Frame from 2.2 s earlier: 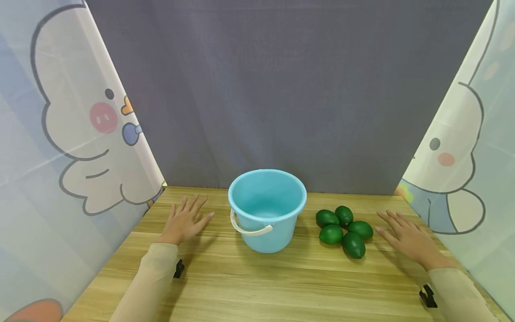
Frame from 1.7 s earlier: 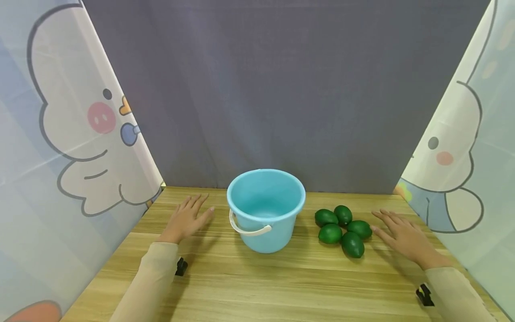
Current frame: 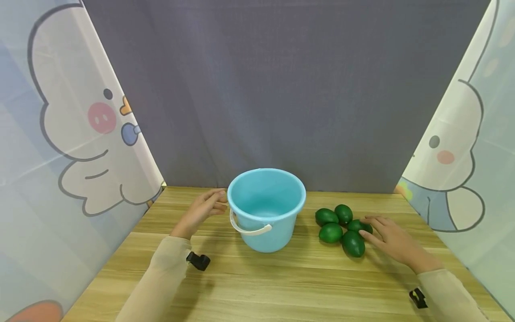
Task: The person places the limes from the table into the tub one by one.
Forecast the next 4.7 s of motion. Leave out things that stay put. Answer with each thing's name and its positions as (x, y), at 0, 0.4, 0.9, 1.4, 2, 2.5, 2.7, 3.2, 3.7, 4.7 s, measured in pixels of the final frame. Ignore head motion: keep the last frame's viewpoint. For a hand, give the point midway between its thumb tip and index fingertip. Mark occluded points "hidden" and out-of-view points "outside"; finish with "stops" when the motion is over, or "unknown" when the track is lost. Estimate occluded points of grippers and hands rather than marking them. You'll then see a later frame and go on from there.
right hand: (366, 231) (362, 236) (356, 241) (353, 245) (350, 249) (351, 250) (351, 251) (350, 250) (349, 250) (350, 244)

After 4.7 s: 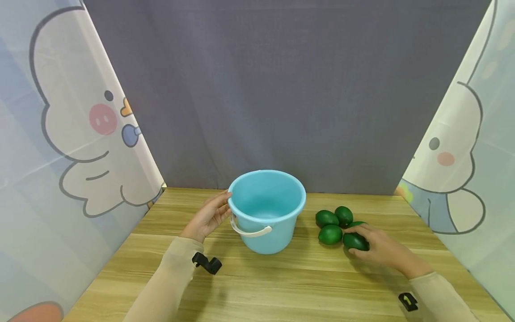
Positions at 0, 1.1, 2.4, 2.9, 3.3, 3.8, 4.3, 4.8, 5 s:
green lime: (356, 242) (354, 233) (347, 222) (344, 218) (341, 214) (338, 211) (334, 206) (329, 202) (326, 200)
right hand: (351, 246) (349, 235) (344, 225) (341, 221) (339, 217) (334, 213) (330, 208) (325, 205) (323, 203)

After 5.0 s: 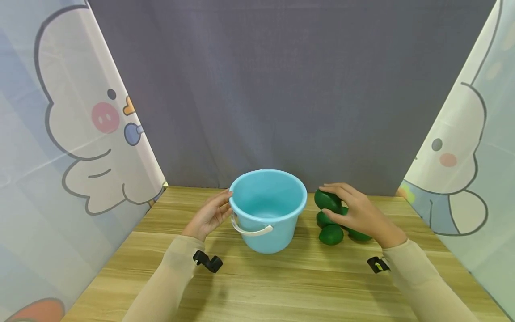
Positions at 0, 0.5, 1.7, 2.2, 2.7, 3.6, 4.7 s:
green lime: (327, 200) (322, 196) (307, 188) (300, 186) (295, 188) (292, 189) (257, 212)
right hand: (324, 203) (318, 199) (303, 190) (296, 189) (289, 191) (286, 192) (296, 195)

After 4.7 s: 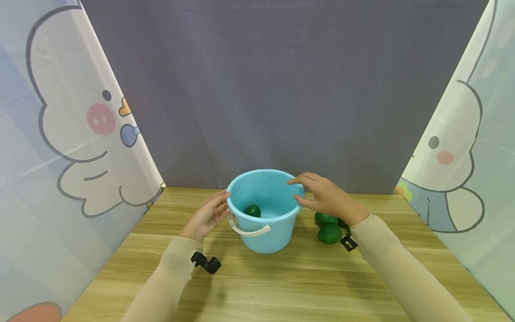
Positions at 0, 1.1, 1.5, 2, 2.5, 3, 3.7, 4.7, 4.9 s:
right hand: (293, 194) (305, 198) (309, 201) (317, 206) (322, 212) (323, 218) (326, 226) (328, 234) (328, 235)

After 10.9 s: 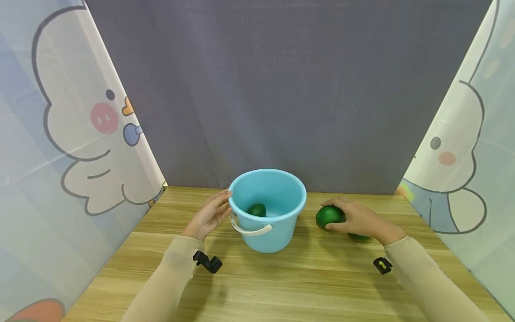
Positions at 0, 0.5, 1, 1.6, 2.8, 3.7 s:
green lime: (331, 216) (330, 212) (328, 212) (329, 208) (327, 203) (325, 197)
right hand: (326, 220) (325, 217) (325, 216) (326, 213) (325, 208) (321, 202)

